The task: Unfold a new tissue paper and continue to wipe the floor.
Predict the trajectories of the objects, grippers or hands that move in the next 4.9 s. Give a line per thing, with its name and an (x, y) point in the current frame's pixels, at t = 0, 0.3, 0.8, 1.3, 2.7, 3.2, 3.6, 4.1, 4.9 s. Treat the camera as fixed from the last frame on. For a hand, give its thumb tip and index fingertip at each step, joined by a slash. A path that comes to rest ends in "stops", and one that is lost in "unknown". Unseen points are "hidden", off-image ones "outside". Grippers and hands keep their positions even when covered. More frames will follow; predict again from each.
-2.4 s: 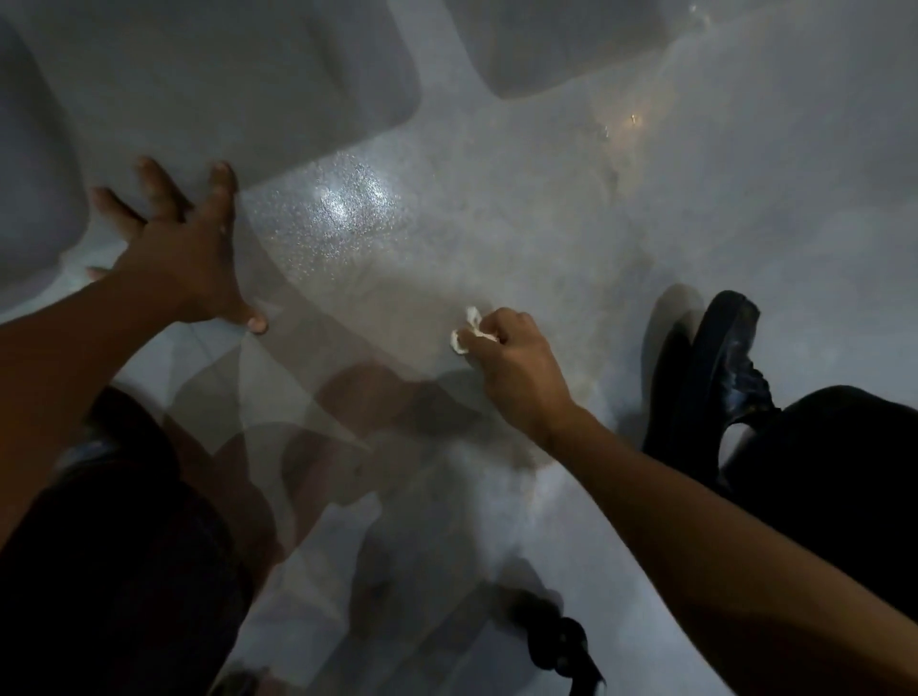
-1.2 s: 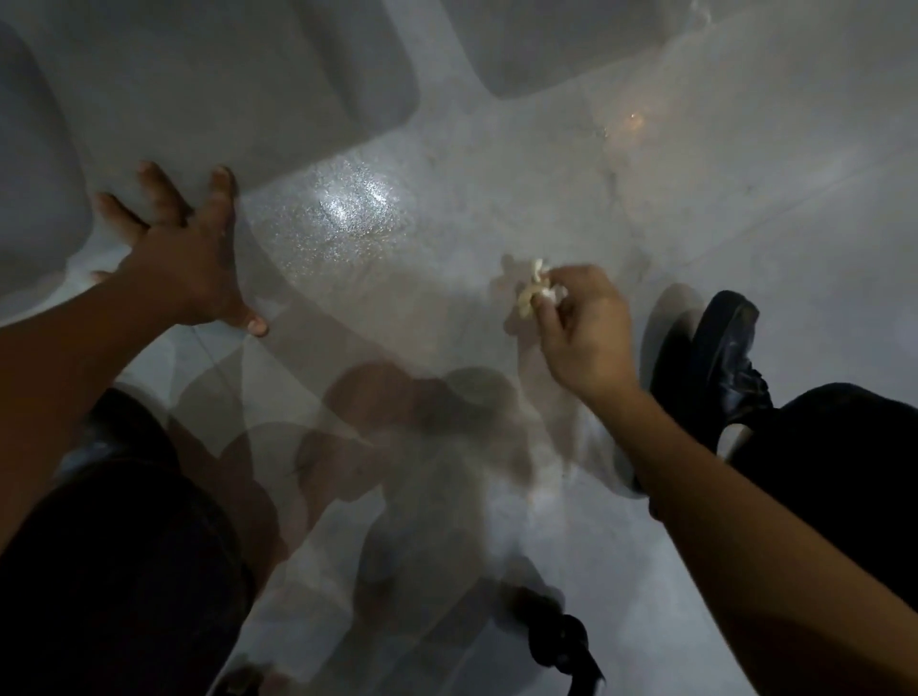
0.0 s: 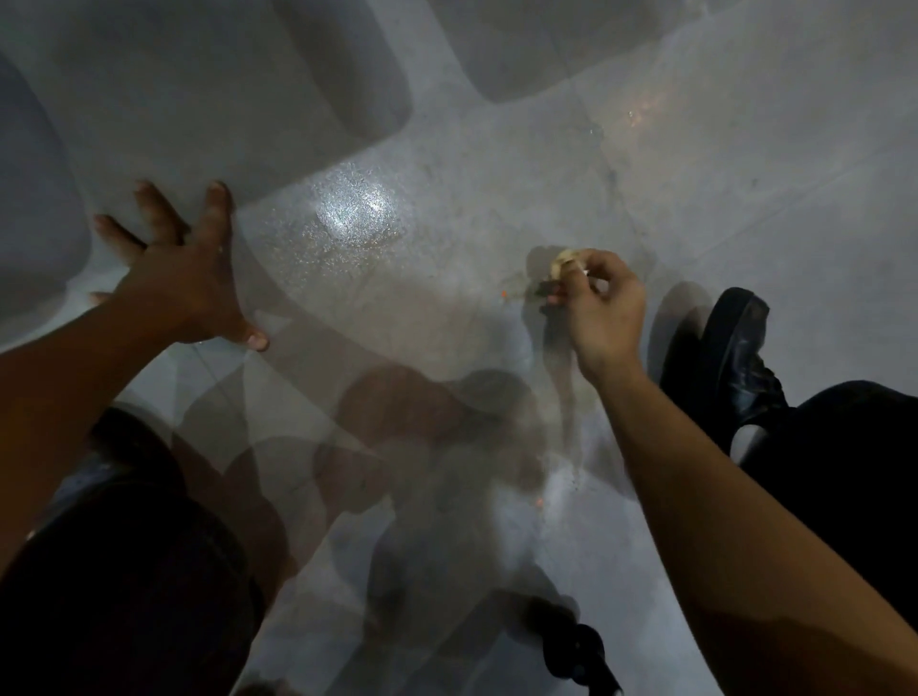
small stained crumpled tissue: (568, 268) (531, 287) (503, 286) (503, 292) (546, 274) (552, 270) (573, 267) (600, 263) (568, 299)
right hand: (568, 264)/(563, 268) (534, 292)/(539, 267) (506, 291)/(513, 282) (508, 290)/(514, 279) (534, 274)/(533, 275) (541, 277)/(547, 260) (525, 280)/(523, 277) (583, 257)/(583, 259) (550, 284)/(550, 282)

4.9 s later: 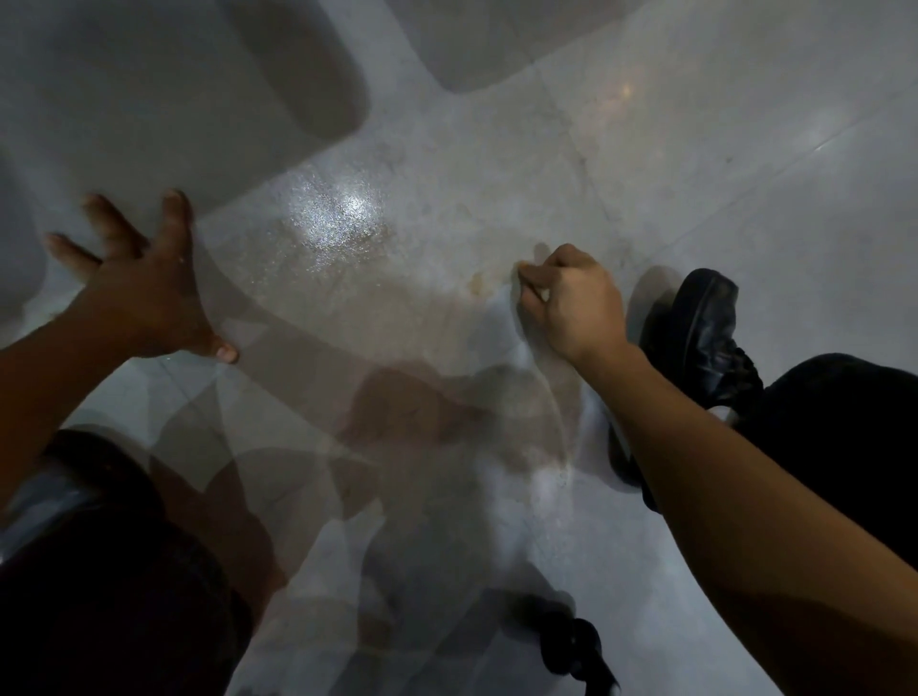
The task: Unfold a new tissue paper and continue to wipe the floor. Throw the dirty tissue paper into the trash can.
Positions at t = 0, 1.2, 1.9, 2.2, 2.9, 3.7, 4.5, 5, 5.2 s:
small stained crumpled tissue: (544, 293) (538, 297) (546, 300) (526, 283) (534, 289) hidden hidden hidden hidden
right hand: (524, 279)/(525, 276) (525, 288)/(526, 287) (551, 282)/(545, 292) (539, 264)/(525, 268) (535, 286)/(548, 295) (563, 299)/(556, 309) unknown

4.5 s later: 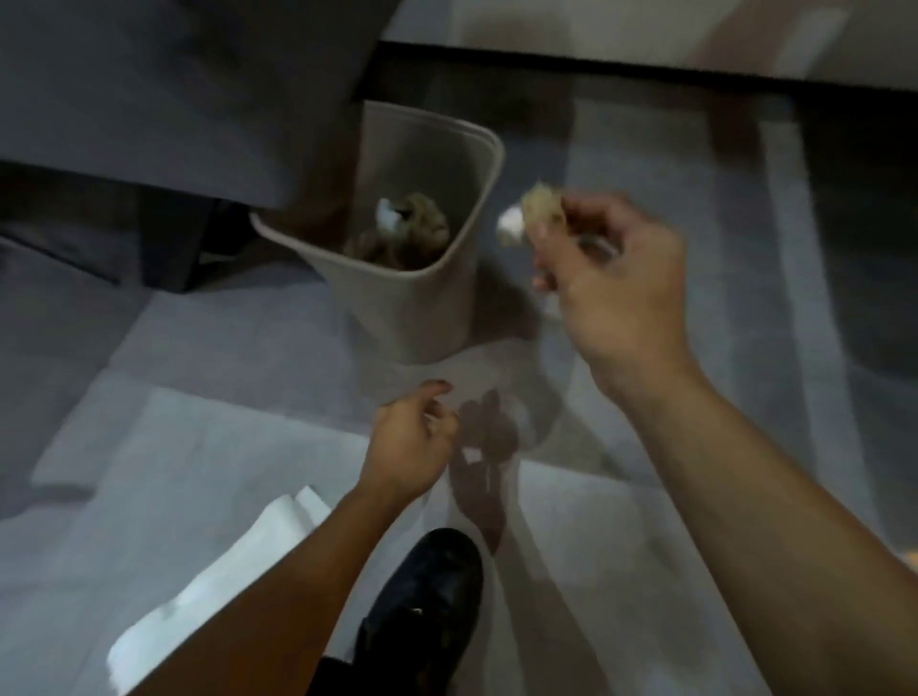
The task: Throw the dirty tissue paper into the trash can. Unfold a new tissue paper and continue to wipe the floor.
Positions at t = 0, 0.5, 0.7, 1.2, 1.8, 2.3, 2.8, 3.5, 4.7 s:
folded white tissue paper roll: (215, 585) (222, 598) (212, 604) (201, 555) (244, 549) (229, 545) (110, 608) (147, 600) (119, 623)
left hand: (447, 412)/(450, 389) (258, 516)/(238, 562) (314, 525)/(273, 550) (173, 590)/(197, 554) (301, 509)/(246, 495) (210, 559)/(178, 506) (109, 597)/(26, 600) (161, 610)/(137, 585) (221, 553)/(151, 554)
right hand: (533, 215)/(542, 207) (368, 454)/(367, 452) (328, 508)/(340, 500) (396, 444)/(404, 449) (519, 412)/(525, 418) (547, 388)/(553, 399) (488, 384)/(506, 395) (348, 499)/(344, 499) (395, 465)/(365, 435)

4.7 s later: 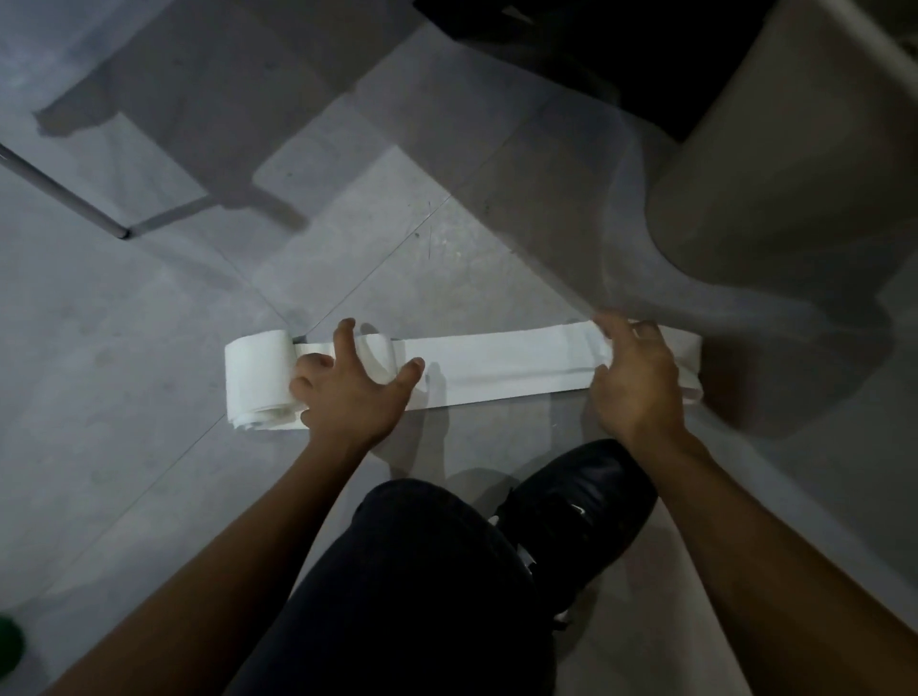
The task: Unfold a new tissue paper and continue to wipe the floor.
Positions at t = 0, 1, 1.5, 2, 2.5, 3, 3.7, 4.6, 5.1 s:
folded white tissue paper roll: (337, 376) (545, 387) stops
white crumpled tissue wad: hidden (742, 376) (786, 564) outside outside outside outside outside outside
left hand: (416, 356)/(349, 318) (481, 360)/(393, 290) (805, 538)/(788, 475) (751, 625)/(771, 548) (743, 631)/(772, 551) (773, 660)/(789, 575) outside/(830, 620) (719, 618)/(791, 554) (724, 614)/(800, 557)
right hand: (613, 370)/(596, 321) (738, 377)/(756, 353) (777, 617)/(773, 580) outside outside outside outside outside outside

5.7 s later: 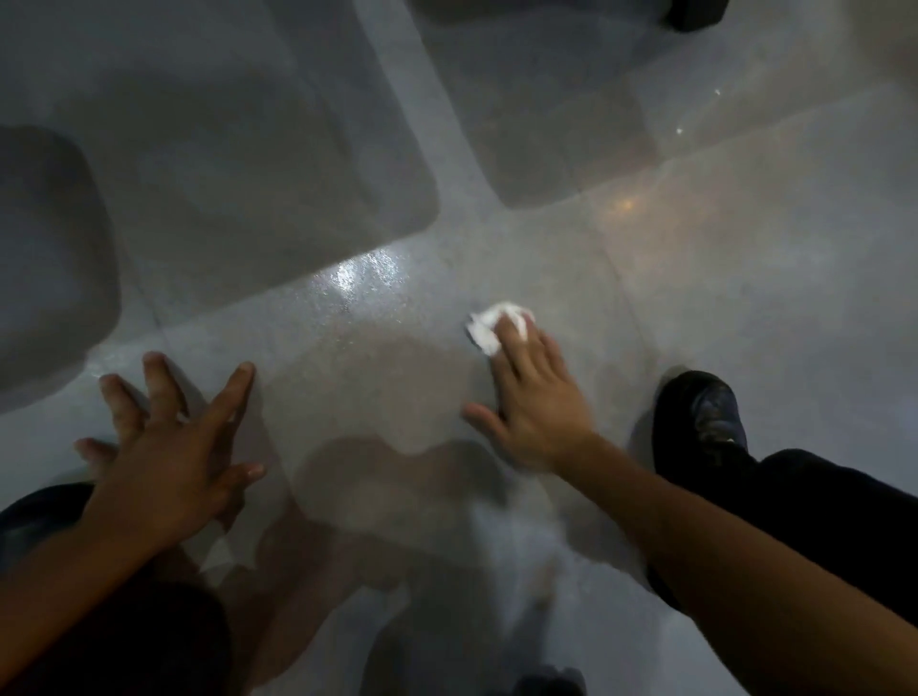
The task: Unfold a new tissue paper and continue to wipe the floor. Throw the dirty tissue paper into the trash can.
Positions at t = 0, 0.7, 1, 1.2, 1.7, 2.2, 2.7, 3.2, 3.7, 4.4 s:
white crumpled tissue wad: (498, 324) (495, 237) (398, 393) (423, 206) (427, 257) (483, 347) (390, 351) (251, 225) hidden hidden
left hand: (263, 469)/(241, 364) (269, 464)/(239, 362) (260, 448)/(174, 336) (158, 419)/(22, 316) (127, 428)/outside (139, 439)/(24, 337) (146, 433)/(20, 335) (72, 413)/(34, 356) outside outside
right hand: (467, 400)/(489, 331) (437, 269)/(495, 244) (395, 474)/(401, 409) (360, 247)/(426, 217) (409, 329)/(426, 287) (461, 418)/(473, 363) (350, 426)/(383, 360) (267, 254)/(258, 230) unknown

